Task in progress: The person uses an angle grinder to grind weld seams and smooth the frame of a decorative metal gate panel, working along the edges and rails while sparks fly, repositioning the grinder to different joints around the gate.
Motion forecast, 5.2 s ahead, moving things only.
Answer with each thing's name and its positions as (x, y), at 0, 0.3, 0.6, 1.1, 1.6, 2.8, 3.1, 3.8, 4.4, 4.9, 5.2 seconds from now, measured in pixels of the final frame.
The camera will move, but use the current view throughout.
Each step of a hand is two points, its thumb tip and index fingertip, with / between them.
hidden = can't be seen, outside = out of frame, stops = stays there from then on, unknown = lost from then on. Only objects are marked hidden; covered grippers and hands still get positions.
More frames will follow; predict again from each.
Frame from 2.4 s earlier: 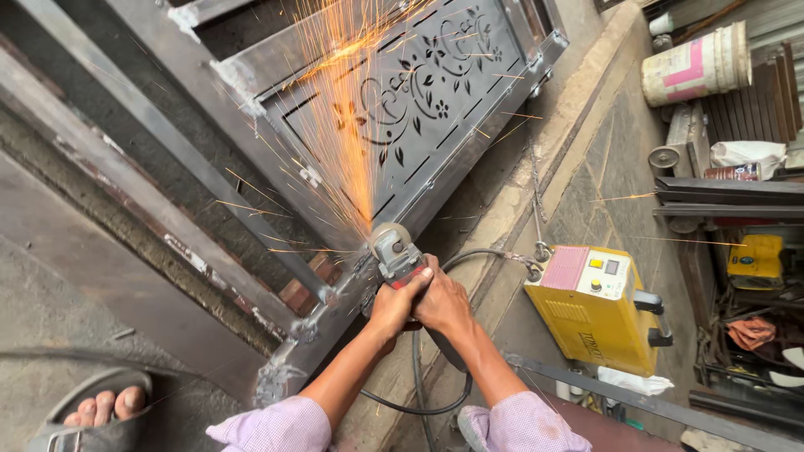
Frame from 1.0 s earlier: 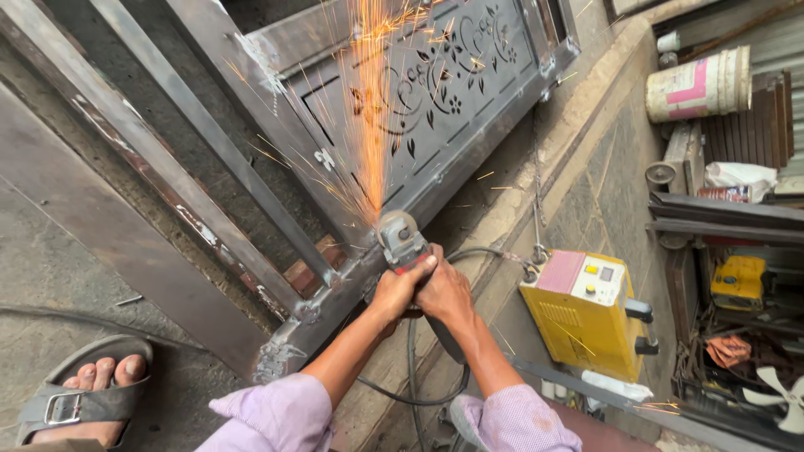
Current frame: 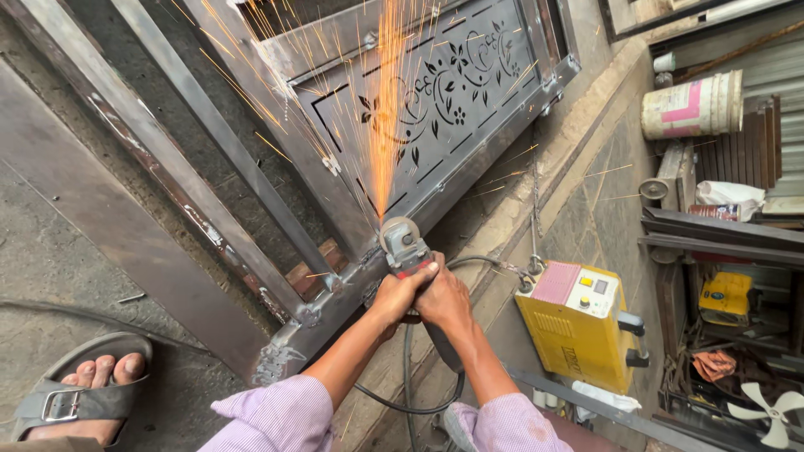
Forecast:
grey and red angle grinder: (412, 262) (413, 262) (412, 274) (410, 270) (413, 271) (397, 290) (402, 282) (402, 278) (401, 285) (395, 288) (402, 285)
left hand: (440, 260)/(434, 268) (440, 260)/(435, 268) (441, 272)/(432, 273) (437, 272)/(428, 271) (440, 275)/(430, 278) (422, 289)/(409, 285) (426, 286)/(416, 287) (426, 283)/(419, 288) (424, 285)/(415, 284) (420, 288)/(410, 284) (426, 283)/(416, 285)
right hand: (410, 282)/(431, 256) (410, 281)/(430, 256) (411, 291)/(431, 261) (411, 288)/(429, 260) (409, 292)/(430, 263) (396, 309)/(418, 270) (401, 304)/(422, 270) (405, 302)/(422, 266) (405, 302)/(421, 266) (398, 307)/(414, 270) (406, 303)/(422, 268)

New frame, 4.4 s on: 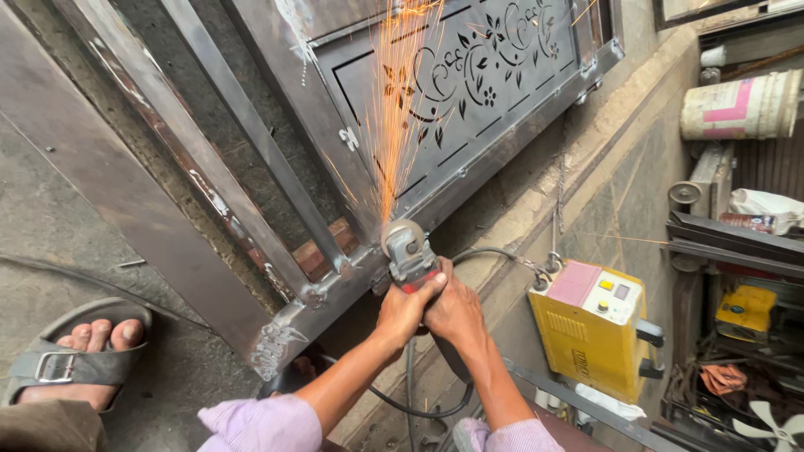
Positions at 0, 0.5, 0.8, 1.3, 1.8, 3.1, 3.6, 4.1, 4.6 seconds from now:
grey and red angle grinder: (416, 272) (409, 275) (417, 273) (411, 265) (423, 262) (420, 264) (415, 258) stops
left hand: (442, 276)/(431, 273) (437, 278)/(426, 273) (443, 274)/(432, 274) (436, 267)/(427, 266) (448, 268)/(440, 269) (444, 268)/(437, 270) (441, 264)/(433, 272) stops

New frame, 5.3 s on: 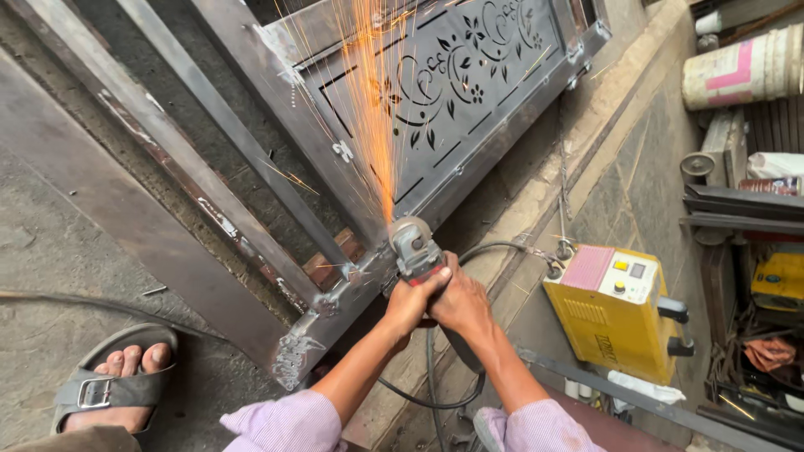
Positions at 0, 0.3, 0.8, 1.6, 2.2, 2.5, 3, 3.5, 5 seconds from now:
grey and red angle grinder: (422, 264) (428, 262) (423, 265) (416, 276) (422, 283) (422, 284) (415, 276) (422, 271) (399, 310)
left hand: (448, 268)/(442, 266) (455, 265)/(451, 271) (446, 270)/(441, 264) (444, 273)/(437, 269) (445, 289)/(439, 292) (441, 289)/(434, 289) (443, 272)/(436, 264) (444, 271)/(439, 271) (422, 301)/(400, 302)
right hand: (425, 288)/(444, 253) (428, 284)/(448, 251) (426, 286)/(443, 251) (421, 296)/(439, 255) (422, 306)/(443, 269) (421, 304)/(441, 267) (420, 295)/(438, 255) (422, 292)/(443, 256) (414, 324)/(417, 280)

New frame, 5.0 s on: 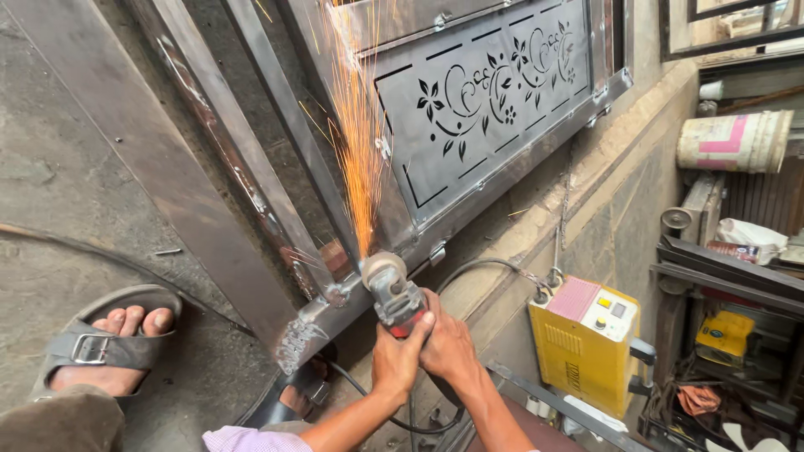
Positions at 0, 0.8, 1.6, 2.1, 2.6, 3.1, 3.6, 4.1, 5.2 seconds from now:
grey and red angle grinder: (404, 313) (437, 282) (396, 346) (391, 346) (391, 346) (396, 346) (391, 347) (412, 324) (450, 288)
left hand: (433, 310)/(405, 306) (464, 286)/(443, 287) (418, 345)/(396, 347) (413, 346)/(396, 345) (415, 344)/(395, 346) (417, 344)/(398, 347) (417, 344)/(398, 347) (438, 328)/(417, 330) (478, 287)/(451, 298)
right hand: (415, 328)/(425, 286) (436, 302)/(458, 271) (400, 368)/(410, 314) (400, 364)/(407, 316) (397, 363)/(406, 316) (400, 361)/(406, 316) (402, 362)/(407, 317) (425, 339)/(431, 304) (454, 299)/(463, 283)

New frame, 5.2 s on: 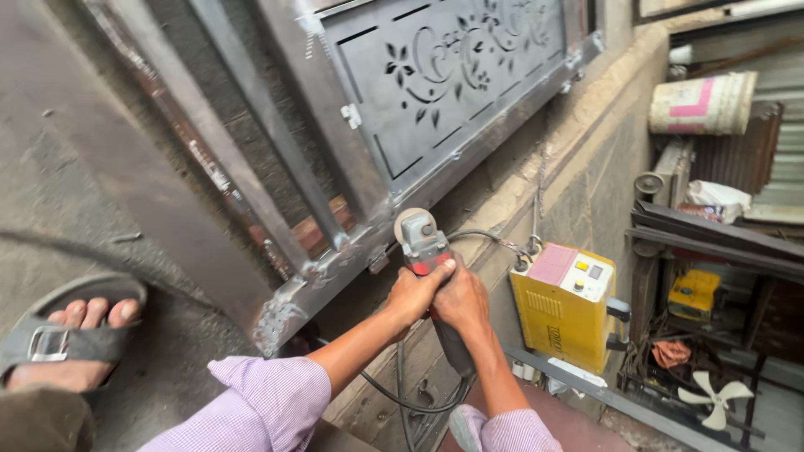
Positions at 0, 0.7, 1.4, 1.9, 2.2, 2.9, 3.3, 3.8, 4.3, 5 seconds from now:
grey and red angle grinder: (430, 259) (416, 245) (420, 242) (445, 258) (436, 260) (431, 259) (432, 258) (438, 247) (438, 251) (434, 258)
left hand: (457, 255)/(431, 269) (440, 249)/(421, 252) (449, 246)/(435, 252) (477, 266)/(465, 283) (472, 265)/(453, 268) (464, 270)/(423, 267) (464, 267)/(423, 266) (470, 260)/(433, 263) (467, 265)/(430, 269) (464, 269)/(422, 274)
right hand: (434, 269)/(442, 253) (421, 264)/(433, 233) (423, 259)/(434, 239) (439, 275)/(456, 258) (434, 273)/(449, 252) (422, 277)/(447, 250) (425, 274)/(448, 247) (433, 266)/(453, 241) (434, 269)/(451, 247) (429, 274)/(448, 252)

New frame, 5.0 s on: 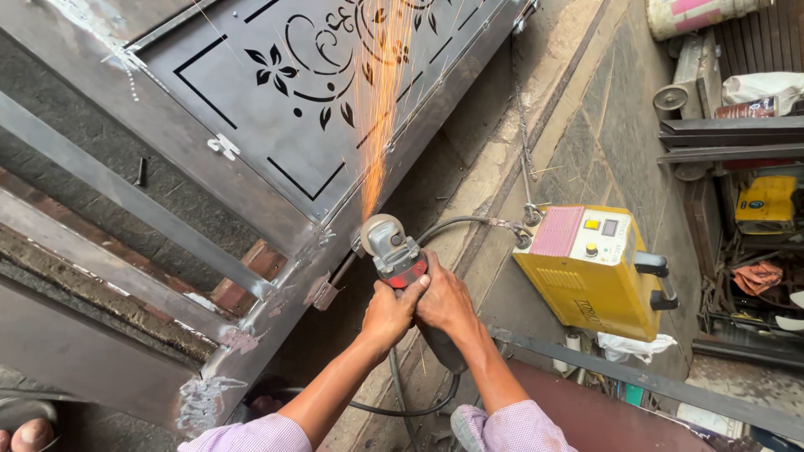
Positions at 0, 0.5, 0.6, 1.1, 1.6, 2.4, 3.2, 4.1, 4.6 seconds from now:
grey and red angle grinder: (402, 267) (406, 259) (403, 256) (403, 252) (396, 266) (393, 264) (394, 266) (401, 266) (431, 257)
left hand: (433, 274)/(397, 287) (434, 265)/(400, 277) (434, 266)/(400, 280) (431, 260)/(400, 273) (432, 269)/(390, 273) (428, 269)/(393, 272) (427, 267)/(396, 274) (433, 275)/(407, 286) (449, 307)/(420, 304)
right hand: (401, 287)/(421, 254) (408, 277)/(422, 243) (409, 276)/(423, 242) (404, 272)/(420, 236) (400, 284)/(416, 246) (397, 280)/(412, 242) (398, 277)/(411, 242) (403, 283)/(418, 249) (406, 246)/(427, 237)

